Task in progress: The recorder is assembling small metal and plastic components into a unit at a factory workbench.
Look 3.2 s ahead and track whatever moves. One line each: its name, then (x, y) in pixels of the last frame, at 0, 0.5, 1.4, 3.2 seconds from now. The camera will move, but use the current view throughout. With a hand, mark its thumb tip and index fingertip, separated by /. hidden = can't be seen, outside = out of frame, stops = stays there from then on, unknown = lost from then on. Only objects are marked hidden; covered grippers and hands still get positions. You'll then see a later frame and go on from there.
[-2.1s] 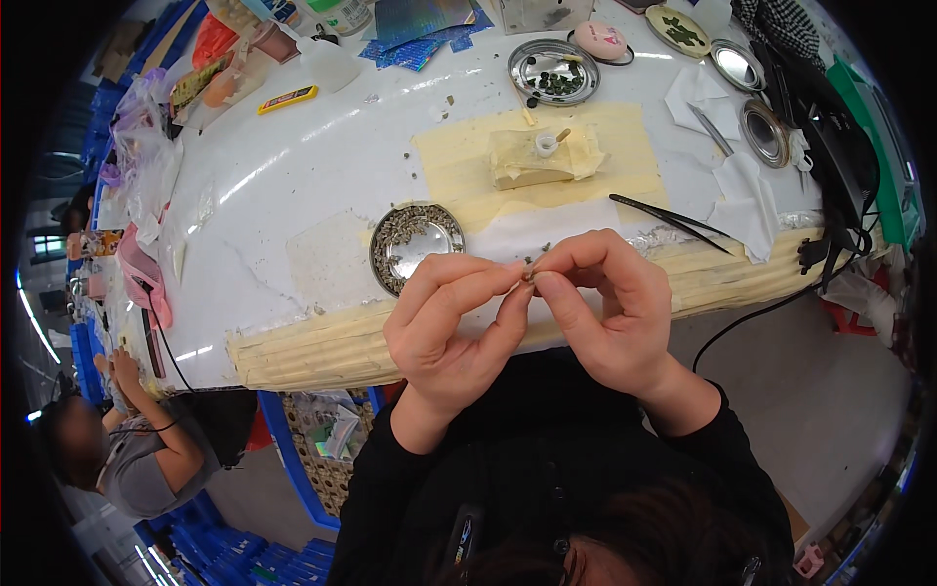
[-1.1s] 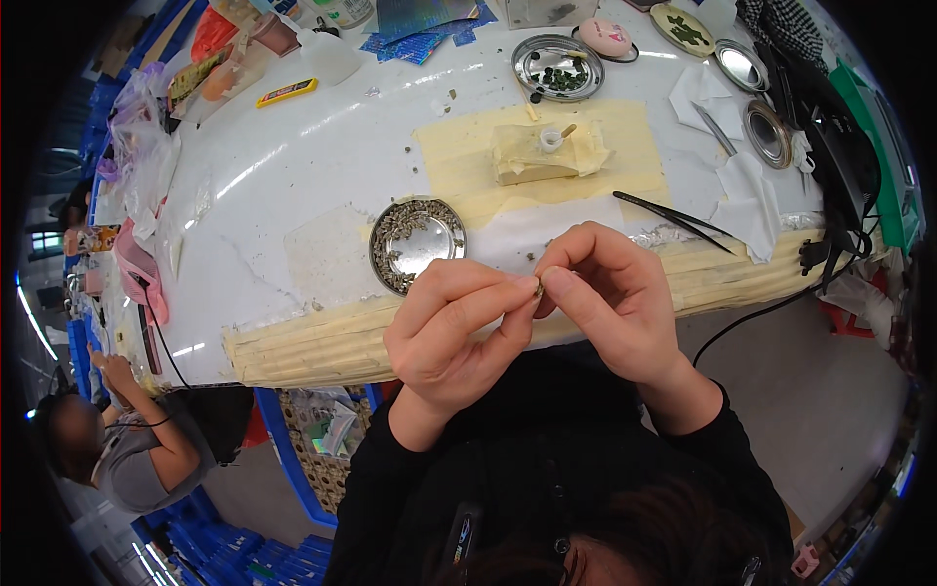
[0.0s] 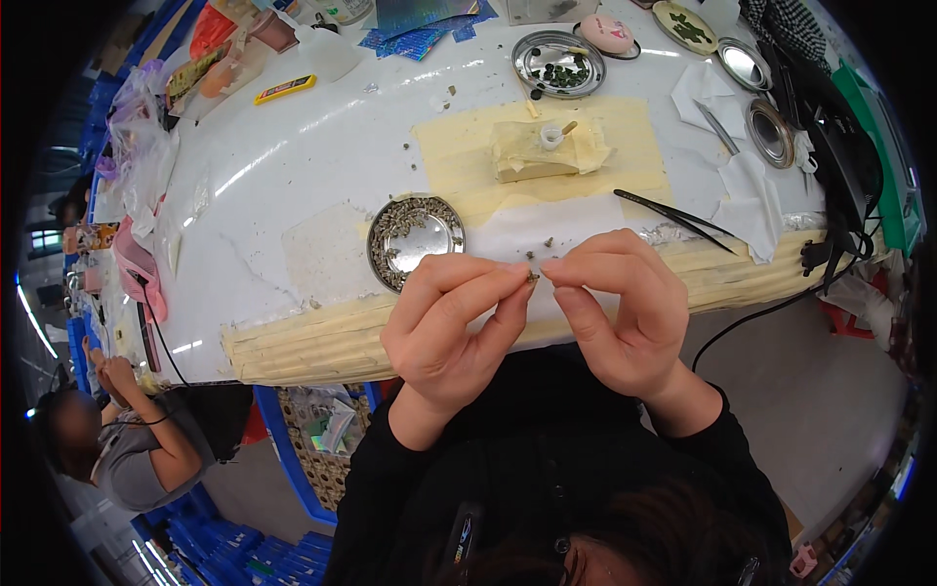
needle applicator with tan handle: (568, 129) (568, 129) (568, 129) (551, 217)
right hand: (554, 284)/(555, 265) (541, 289)/(541, 271) (543, 284)/(547, 274) (577, 202)/(561, 194)

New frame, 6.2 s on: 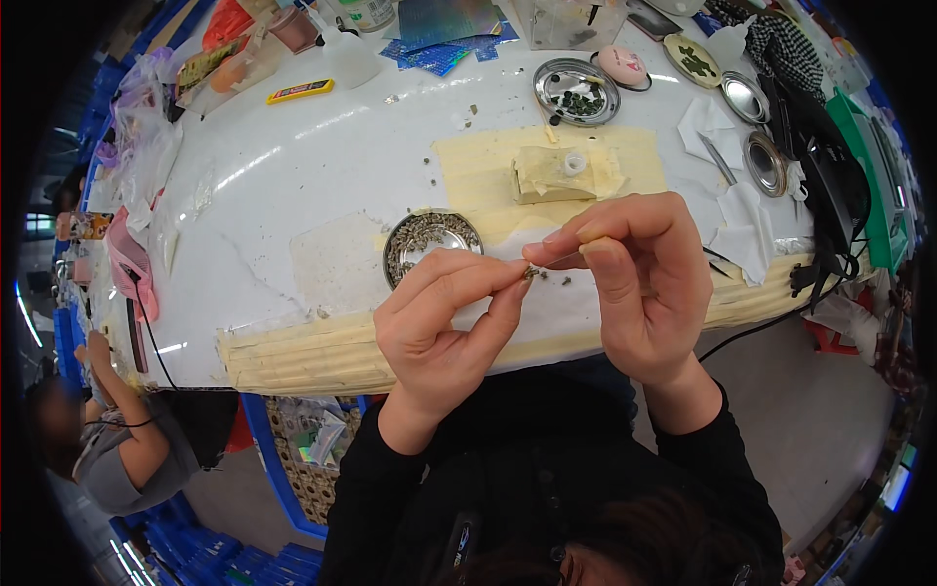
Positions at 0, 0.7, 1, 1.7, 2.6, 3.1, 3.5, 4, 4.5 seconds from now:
needle applicator with tan handle: (575, 253) (587, 182) (590, 158) stops
right hand: (586, 241)/(588, 226) (590, 158)/(600, 145) (537, 281)/(542, 255) (542, 272)/(548, 261) (541, 268)/(547, 250) (544, 269)/(551, 255) (546, 273)/(549, 260) (539, 284)/(549, 268) (540, 277)/(551, 265)

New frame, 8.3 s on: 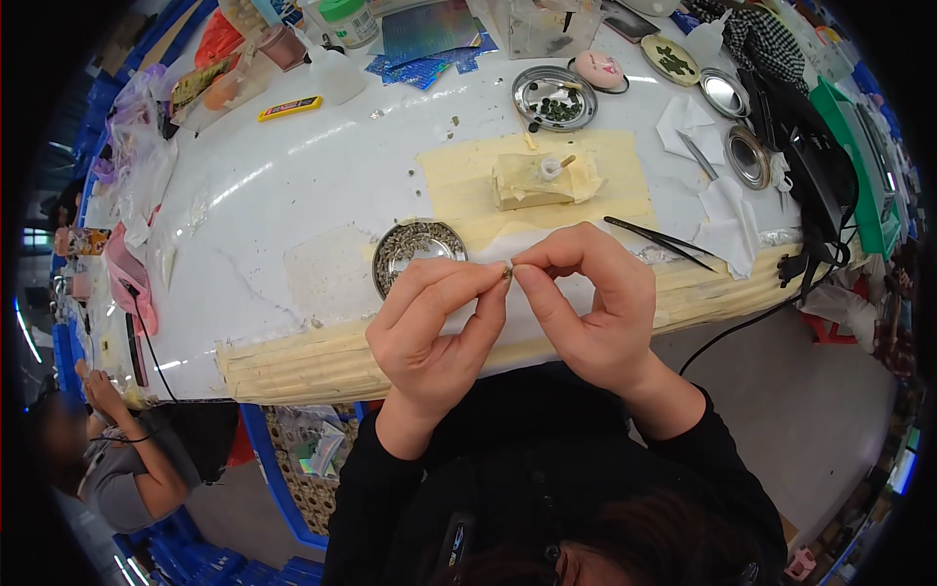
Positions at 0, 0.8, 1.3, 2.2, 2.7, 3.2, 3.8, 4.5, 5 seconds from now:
needle applicator with tan handle: (567, 161) (567, 161) (562, 158) (550, 241) hidden hidden (548, 237) (551, 238) (600, 185)
right hand: (520, 273)/(529, 264) (564, 233)/(571, 216) (567, 166)/(578, 156) (574, 220)/(552, 221) unknown

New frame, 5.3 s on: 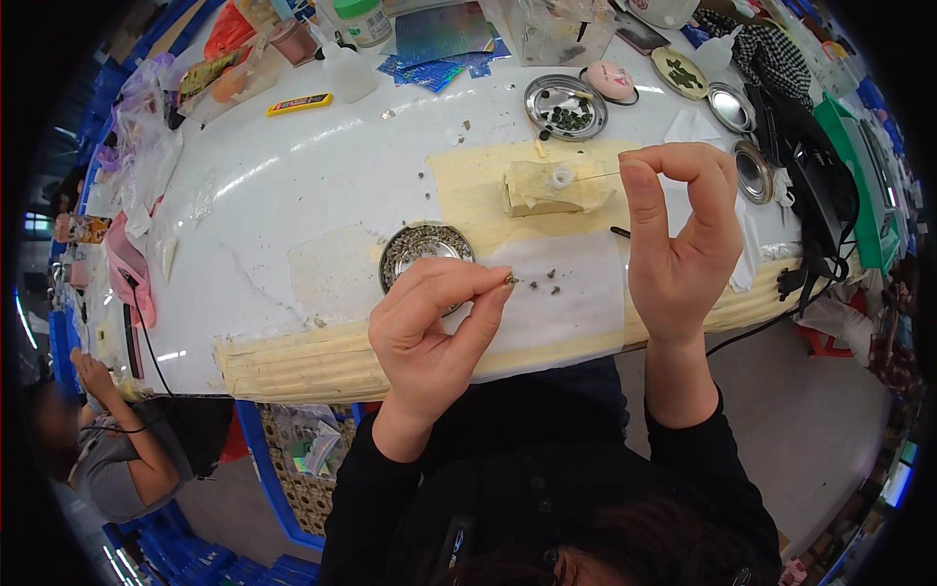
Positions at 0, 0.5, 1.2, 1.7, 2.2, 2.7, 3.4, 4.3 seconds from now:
small metal component: (509, 278) (513, 280) (516, 283) (553, 295) (575, 295) (577, 300) (579, 306) (551, 295)
needle applicator with tan handle: (613, 173) (605, 179) (578, 174) stops
white wiping tissue: (744, 249) (744, 249) (744, 249) (735, 234) (719, 249) (619, 292) (677, 254) (681, 231)
left hand: (500, 292)/(497, 275) (503, 290)/(501, 272) (506, 291)/(504, 274) (537, 300)/(544, 285) (559, 303)/(567, 288) (577, 318)/(587, 302) (562, 311)/(572, 299) (536, 303)/(540, 290)
right hand: (615, 168)/(628, 172) (607, 174)/(621, 177) (664, 195)/(668, 179) (734, 242)/(741, 233) (738, 229)/(738, 215) (622, 306)/(622, 294) (684, 241)/(690, 223) (559, 301)/(561, 297)

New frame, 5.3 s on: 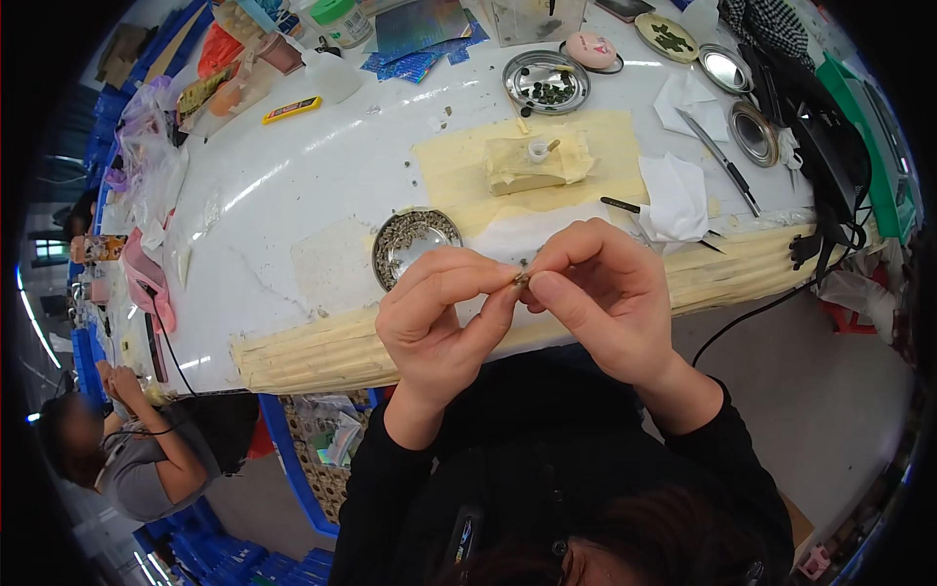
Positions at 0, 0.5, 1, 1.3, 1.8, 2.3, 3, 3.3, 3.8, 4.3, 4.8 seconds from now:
small metal component: (523, 278) (522, 275) (515, 277) (513, 278) (507, 280) (494, 272) (480, 268) (480, 271) (483, 270) (485, 268) hidden
needle applicator with tan handle: (553, 145) (553, 145) (553, 145) (553, 145) (553, 145) (553, 145) (553, 145) (542, 132) (544, 241) (538, 249) (532, 251)
left hand: (511, 290)/(505, 270) (513, 283)/(508, 266) (505, 292)/(502, 270) (504, 294)/(503, 272) (499, 296)/(494, 275) (487, 288)/(482, 271) (469, 281)/(467, 264) (470, 286)/(469, 266) stops
right hand: (535, 291)/(537, 274) (532, 281)/(536, 262) (532, 279)/(529, 269) (526, 279)/(525, 268) (514, 278)/(515, 265) (551, 221)/(559, 210) (559, 139)/(572, 126) (560, 136)/(568, 127) (574, 227)/(563, 221) (565, 236)/(562, 231) (556, 241)/(559, 233)

